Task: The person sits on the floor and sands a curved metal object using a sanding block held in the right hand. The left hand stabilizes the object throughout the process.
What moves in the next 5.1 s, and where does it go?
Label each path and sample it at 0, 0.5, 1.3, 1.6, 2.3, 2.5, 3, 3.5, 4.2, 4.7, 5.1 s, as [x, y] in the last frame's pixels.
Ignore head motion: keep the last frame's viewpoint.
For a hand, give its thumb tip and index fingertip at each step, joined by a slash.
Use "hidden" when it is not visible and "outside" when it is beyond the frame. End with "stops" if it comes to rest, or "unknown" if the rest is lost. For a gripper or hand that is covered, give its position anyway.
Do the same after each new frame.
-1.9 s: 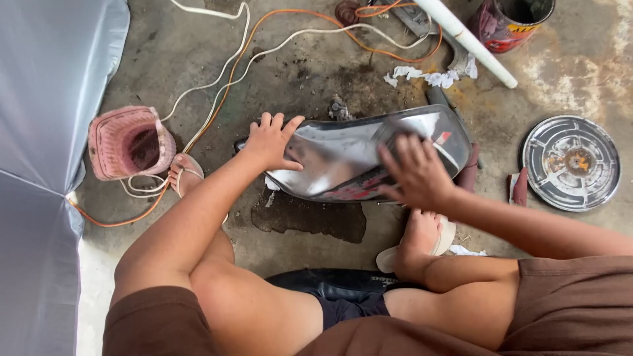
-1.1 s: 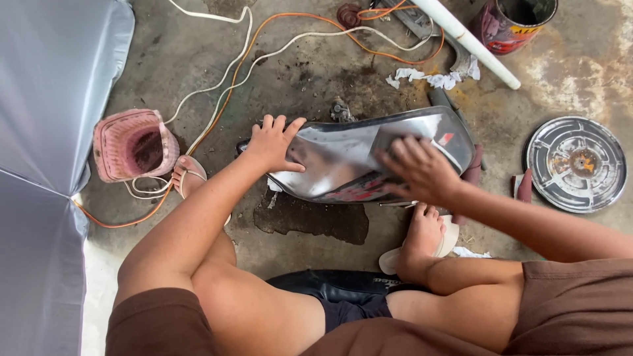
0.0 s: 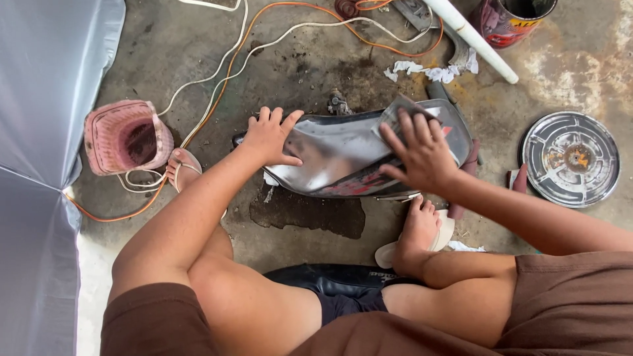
folded sandpaper pad: [405, 122] [380, 162] [417, 115] [416, 115] [395, 122] [385, 129] [398, 139] [382, 140] [395, 125] [373, 158] [373, 155]
right hand: [381, 166]/[385, 124] [376, 201]/[362, 164] [386, 163]/[403, 114] [391, 160]/[403, 115] [378, 174]/[384, 130] [380, 175]/[375, 138] [378, 189]/[378, 147] [382, 177]/[376, 146] [384, 171]/[386, 131] [374, 202]/[368, 167] [376, 193]/[368, 161]

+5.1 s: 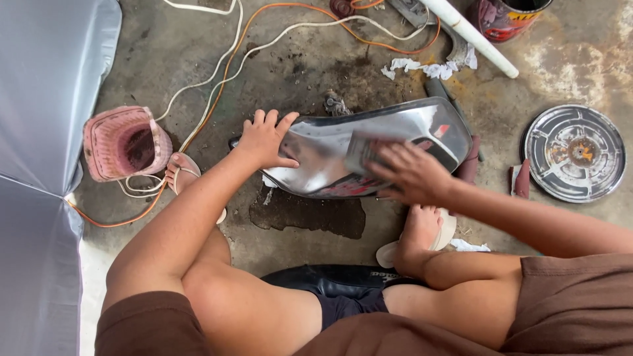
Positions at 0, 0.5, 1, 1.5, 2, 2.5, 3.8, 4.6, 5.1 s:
curved metal fuel tank: [354, 152] [353, 154] [355, 154] [354, 155] [355, 155] [353, 155] [356, 158] [349, 177] [353, 193]
folded sandpaper pad: [372, 154] [390, 124] [371, 157] [390, 122] [375, 152] [392, 135] [375, 137] [365, 159] [348, 181]
left hand: [296, 164]/[293, 113] [296, 164]/[293, 113] [298, 166]/[293, 115] [297, 166]/[294, 115] [298, 166]/[294, 115] [298, 167]/[293, 115] [377, 188]/[376, 148] [398, 172]/[378, 148] [384, 208]/[366, 172]
right hand: [375, 192]/[366, 160] [376, 179]/[377, 135] [377, 194]/[367, 163] [377, 174]/[381, 134] [379, 187]/[374, 158] [380, 186]/[380, 145] [377, 189]/[375, 152] [405, 182]/[398, 159] [395, 154]/[393, 136]

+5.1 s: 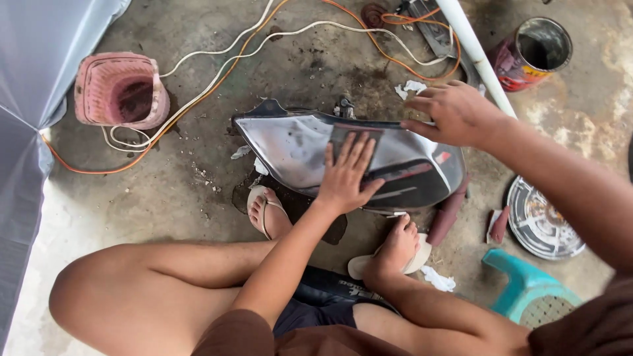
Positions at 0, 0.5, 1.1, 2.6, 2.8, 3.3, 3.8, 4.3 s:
curved metal fuel tank: [356, 158] [363, 155] [373, 138] [369, 142] [369, 139] [369, 141] [365, 143] [369, 140]
folded sandpaper pad: [354, 145] [370, 138] [377, 122] [378, 124] [360, 108] [349, 119] [352, 127] [344, 127]
left hand: [384, 179]/[374, 139] [404, 188]/[391, 138] [417, 168]/[401, 119] [414, 168]/[404, 122] [406, 149]/[382, 100] [394, 142]/[368, 99] [391, 164]/[374, 115] [380, 158]/[365, 115]
right hand: [407, 126]/[409, 107] [393, 94]/[399, 93] [401, 85]/[409, 97] [475, 65]/[429, 82] [451, 86]/[428, 90] [463, 86]/[432, 98] [431, 104]/[426, 107] [391, 142]/[412, 108]

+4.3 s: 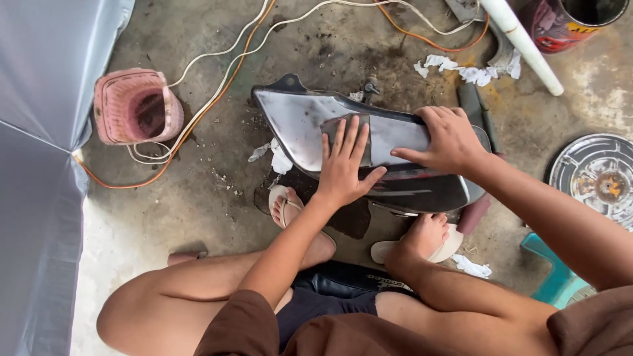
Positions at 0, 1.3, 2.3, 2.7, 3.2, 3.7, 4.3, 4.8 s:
folded sandpaper pad: [347, 138] [318, 121] [352, 130] [348, 135] [354, 136] [312, 117] [340, 132] [357, 142]
left hand: [386, 169]/[368, 125] [354, 143]/[337, 102] [400, 163]/[370, 115] [393, 162]/[363, 120] [392, 160]/[370, 120] [352, 136]/[324, 100] [385, 159]/[359, 117] [403, 178]/[377, 130]
right hand: [397, 152]/[417, 115] [399, 138]/[414, 114] [399, 136]/[412, 112] [399, 137]/[413, 114] [402, 136]/[416, 113] stops

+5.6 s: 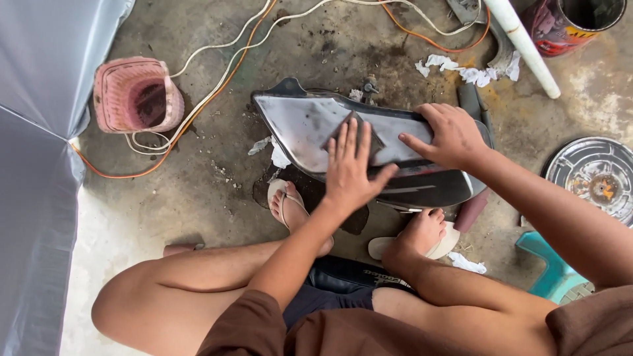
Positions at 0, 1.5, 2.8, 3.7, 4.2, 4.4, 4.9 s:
folded sandpaper pad: [353, 139] [342, 124] [349, 131] [358, 134] [350, 126] [339, 116] [342, 124]
left hand: [396, 166]/[367, 123] [387, 145]/[353, 105] [391, 156]/[359, 114] [394, 169]/[373, 124] [381, 152]/[366, 112] [379, 138]/[354, 98] [376, 155]/[350, 107]

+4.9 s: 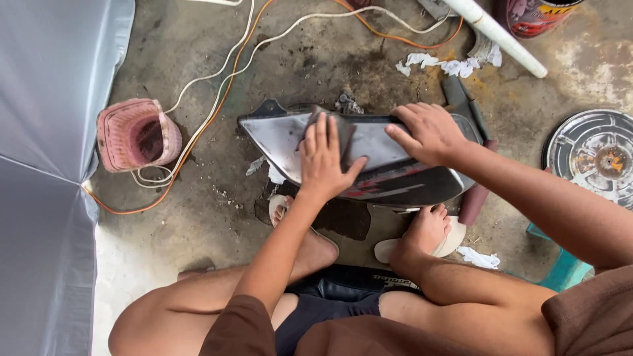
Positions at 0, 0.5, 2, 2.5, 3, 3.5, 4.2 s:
folded sandpaper pad: [327, 134] [343, 140] [312, 128] [349, 138] [354, 145] [316, 131] [318, 133]
left hand: [365, 160]/[333, 117] [352, 178]/[360, 134] [354, 146]/[325, 107] [396, 174]/[368, 124] [394, 181]/[377, 133] [356, 147]/[331, 112] [361, 150]/[330, 113]

